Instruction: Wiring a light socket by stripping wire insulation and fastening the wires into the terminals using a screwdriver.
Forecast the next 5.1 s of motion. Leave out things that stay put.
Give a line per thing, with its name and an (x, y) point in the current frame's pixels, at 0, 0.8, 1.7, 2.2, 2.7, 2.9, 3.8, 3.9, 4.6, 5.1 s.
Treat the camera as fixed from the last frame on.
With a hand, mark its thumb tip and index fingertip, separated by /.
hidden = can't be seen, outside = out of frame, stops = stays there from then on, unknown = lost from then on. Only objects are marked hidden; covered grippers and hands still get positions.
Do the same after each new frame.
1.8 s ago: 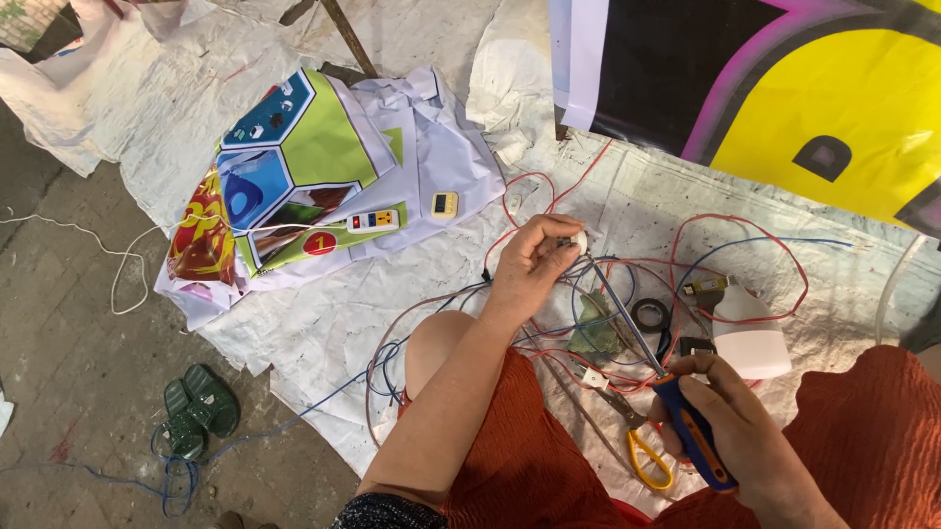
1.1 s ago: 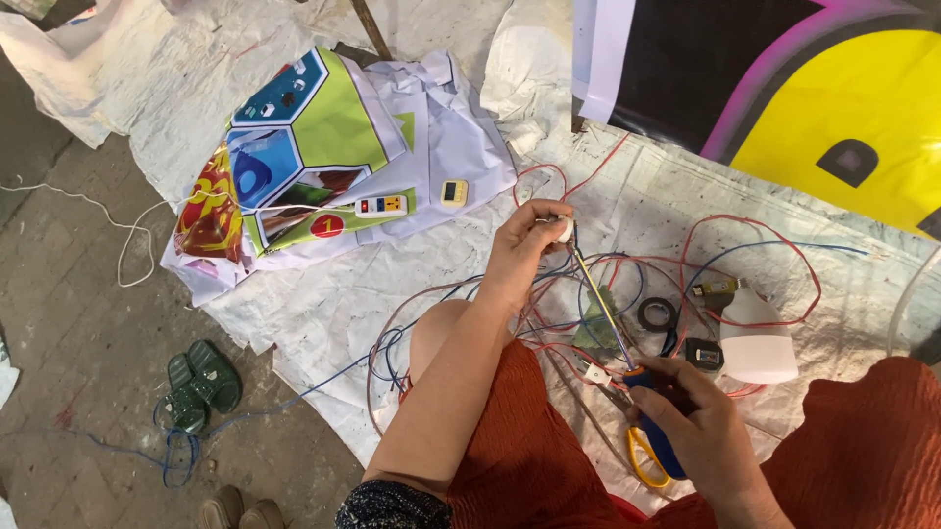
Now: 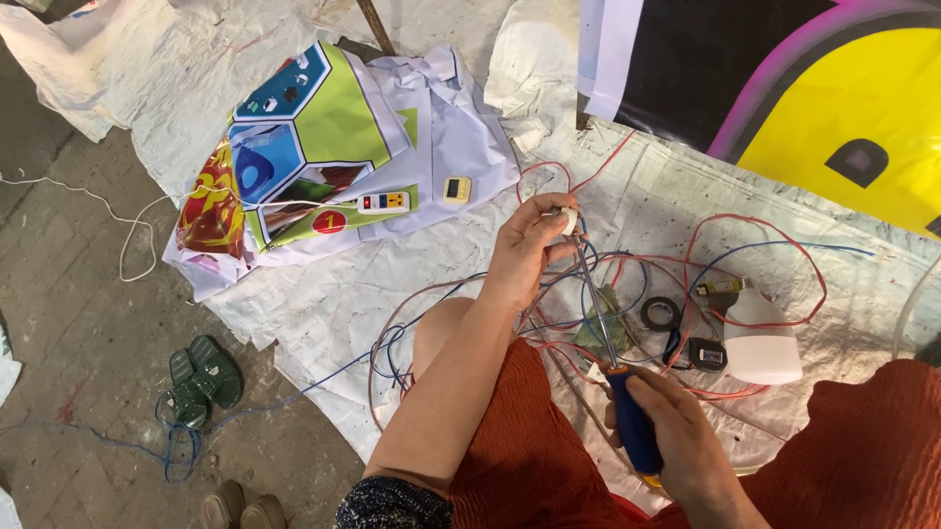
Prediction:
blue and orange screwdriver: (613, 364) (627, 370) (617, 368) (614, 371) (629, 369) (629, 369) (628, 370) (628, 370) (677, 325) (656, 266)
small white light socket: (563, 220) (569, 224) (565, 221) (568, 222) (565, 221) (565, 222) (564, 222) (564, 221) (565, 220) (583, 228)
blue electrical wire: (566, 273) (571, 274) (570, 273) (571, 274) (571, 272) (570, 274) (571, 275) (571, 276) (587, 271) (597, 281)
left hand: (564, 221)/(569, 202) (567, 224)/(573, 206) (565, 222)/(571, 205) (568, 224)/(574, 205) (566, 222)/(572, 203) (565, 221)/(571, 205) (557, 214)/(566, 199) (558, 217)/(564, 200) (566, 221)/(567, 203) (588, 233)/(589, 213)
right hand: (639, 384)/(611, 379) (652, 383)/(630, 363) (644, 378)/(609, 362) (630, 391)/(606, 383) (659, 374)/(636, 359) (662, 383)/(633, 372) (635, 411)/(635, 370) (634, 411)/(635, 371) (635, 362)/(644, 338) (611, 286)/(619, 273)

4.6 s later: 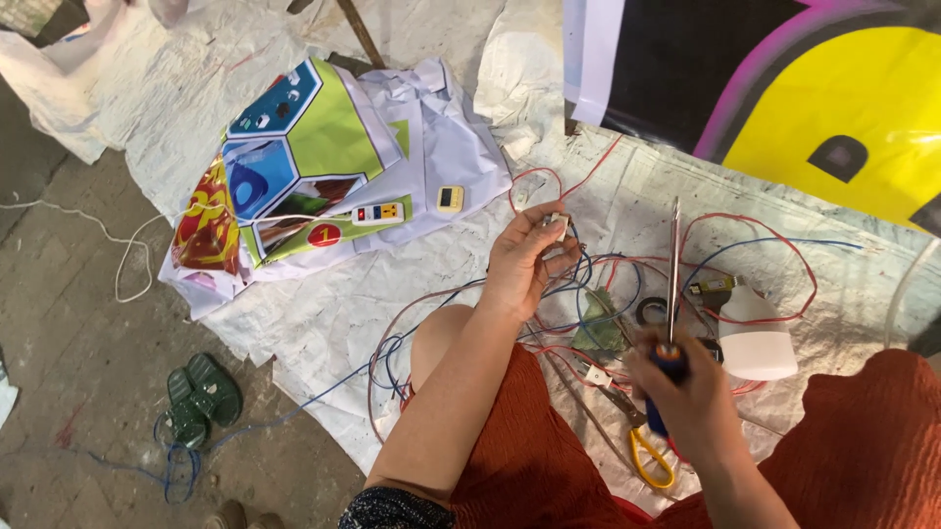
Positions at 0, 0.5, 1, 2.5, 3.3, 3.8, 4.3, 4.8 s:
blue and orange screwdriver: (670, 326) (648, 268) (640, 275) (653, 275) (665, 275) (676, 279) (666, 285) (672, 280)
small white light socket: (556, 225) (574, 232) (579, 235) (592, 250) (603, 263) (611, 262) (614, 269) (618, 270)
blue electrical wire: (579, 275) (590, 285) (588, 293) (599, 308) (605, 316) (610, 318) stops
left hand: (557, 227)/(558, 208) (579, 237)/(580, 217) (582, 244)/(584, 217) (604, 282)/(604, 227) (615, 294)/(613, 235) (612, 287)/(617, 240) (611, 296)/(616, 248) (612, 297)/(620, 247)
right hand: (630, 364)/(639, 339) (604, 289)/(611, 276) (602, 299)/(606, 291) (608, 292)/(612, 293) (627, 286)/(627, 278) (626, 286)/(632, 282) stops

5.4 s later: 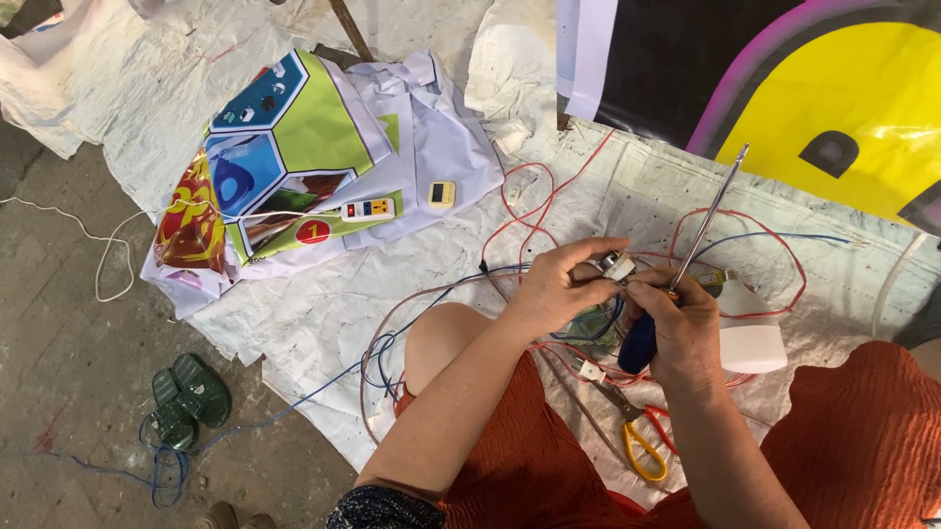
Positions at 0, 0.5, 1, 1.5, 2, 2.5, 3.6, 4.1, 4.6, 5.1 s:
blue and orange screwdriver: (681, 275) (652, 335) (647, 373) (642, 373) (639, 373) (637, 377) (641, 374) (654, 363) (657, 380) (666, 367)
small white light socket: (616, 266) (586, 236) (578, 230) (578, 231) (577, 231) (578, 231) (577, 231) (574, 230) (579, 235) (582, 231)
blue electrical wire: (613, 320) (592, 293) (589, 290) (589, 291) (586, 291) (586, 288) (578, 285) (576, 285) (577, 288) (586, 280)
left hand: (614, 289)/(618, 243) (588, 264)/(588, 217) (579, 260)/(580, 212) (581, 260)/(581, 211) (580, 260)/(578, 211) (581, 259)/(579, 212) (579, 257)/(580, 213) (578, 257)/(576, 213) (580, 259)/(584, 218) (589, 259)/(587, 215)
right hand: (631, 285)/(637, 281) (648, 376)/(649, 321) (653, 419)/(650, 362) (650, 416)/(642, 358) (648, 416)/(638, 359) (660, 414)/(638, 353) (636, 411)/(655, 379) (657, 397)/(665, 381) (683, 384)/(662, 369) (675, 409)/(679, 375)

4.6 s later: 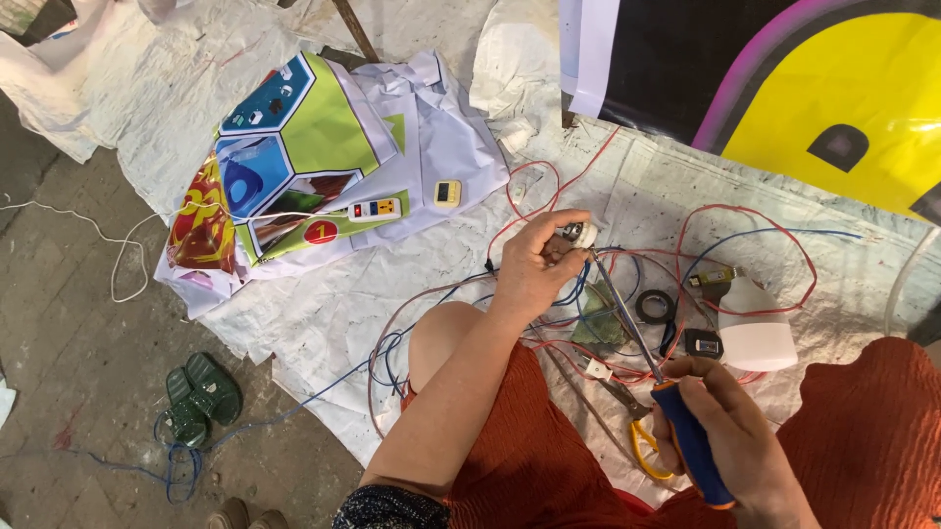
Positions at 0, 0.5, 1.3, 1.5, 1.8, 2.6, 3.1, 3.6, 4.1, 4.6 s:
blue and orange screwdriver: (660, 379) (670, 366) (649, 368) (640, 392) (637, 387) (664, 376) (664, 376) (662, 376) stops
small white light socket: (581, 234) (584, 230) (565, 247) (563, 244) (566, 249) (593, 235) stops
blue electrical wire: (579, 287) (589, 279) (578, 276) (576, 269) (576, 281) (596, 292) (596, 295) stops
left hand: (582, 258)/(586, 217) (591, 258)/(589, 214) (569, 264)/(567, 227) (571, 262)/(567, 226) (570, 268)/(571, 235) (595, 241)/(598, 221) (593, 241)/(597, 221) (594, 246)/(596, 223) stops
right hand: (687, 384)/(666, 369) (678, 409)/(683, 374) (672, 403)/(679, 373) (682, 422)/(668, 393) (654, 446)/(659, 398) (695, 394)/(672, 372) (666, 408)/(683, 386) (688, 391)/(674, 357) (660, 416)/(669, 389) (682, 405)/(656, 400)

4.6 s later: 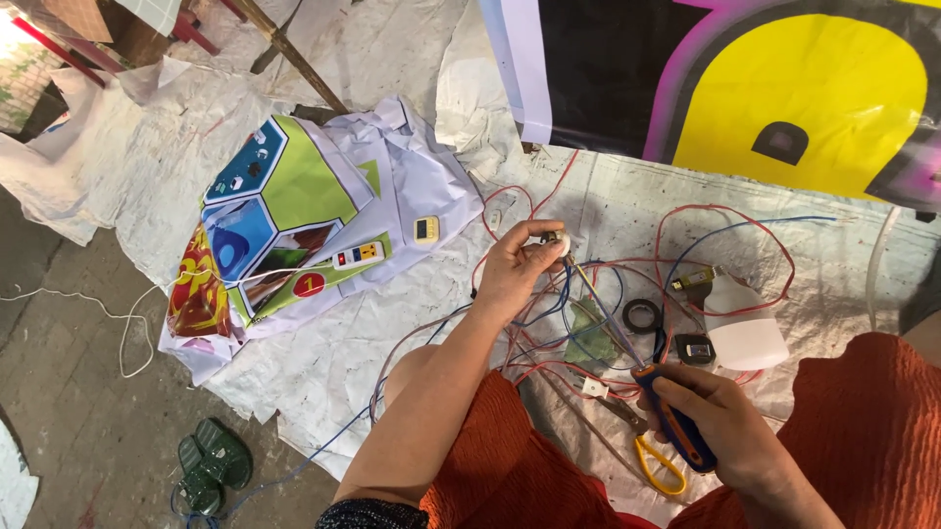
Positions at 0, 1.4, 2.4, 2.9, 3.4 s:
blue and orange screwdriver: (641, 367) (639, 367) (605, 326) (608, 303) (621, 305)
left hand: (559, 249)/(559, 227) (569, 254)/(564, 228) (637, 318)/(638, 300) (615, 315)/(615, 292) (604, 317)/(610, 289)
right hand: (663, 386)/(641, 384) (640, 399)/(641, 368) (611, 358)/(610, 322) (614, 344)/(616, 322) (608, 353)/(618, 335)

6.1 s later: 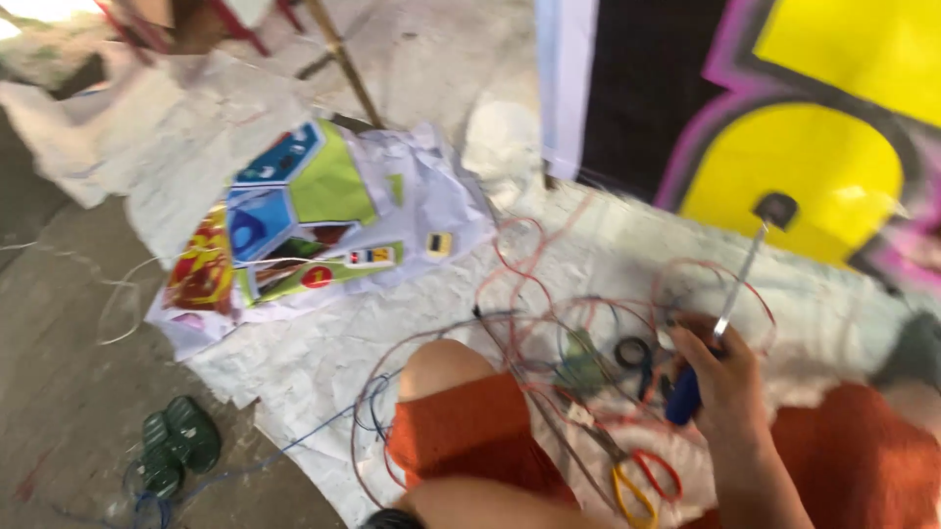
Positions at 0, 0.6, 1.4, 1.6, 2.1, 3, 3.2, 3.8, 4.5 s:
blue and orange screwdriver: (722, 325) (712, 335) (655, 350) (635, 340) (629, 349) stops
small white light socket: hidden (660, 344) (554, 238) (548, 247) stops
right hand: (679, 336)/(684, 316) (665, 337)/(676, 327) (660, 391)/(659, 333) (655, 385)/(647, 344) (645, 390)/(637, 350) (643, 388)/(638, 349) (645, 384)/(640, 347) (645, 385)/(639, 346) (646, 391)/(657, 346)

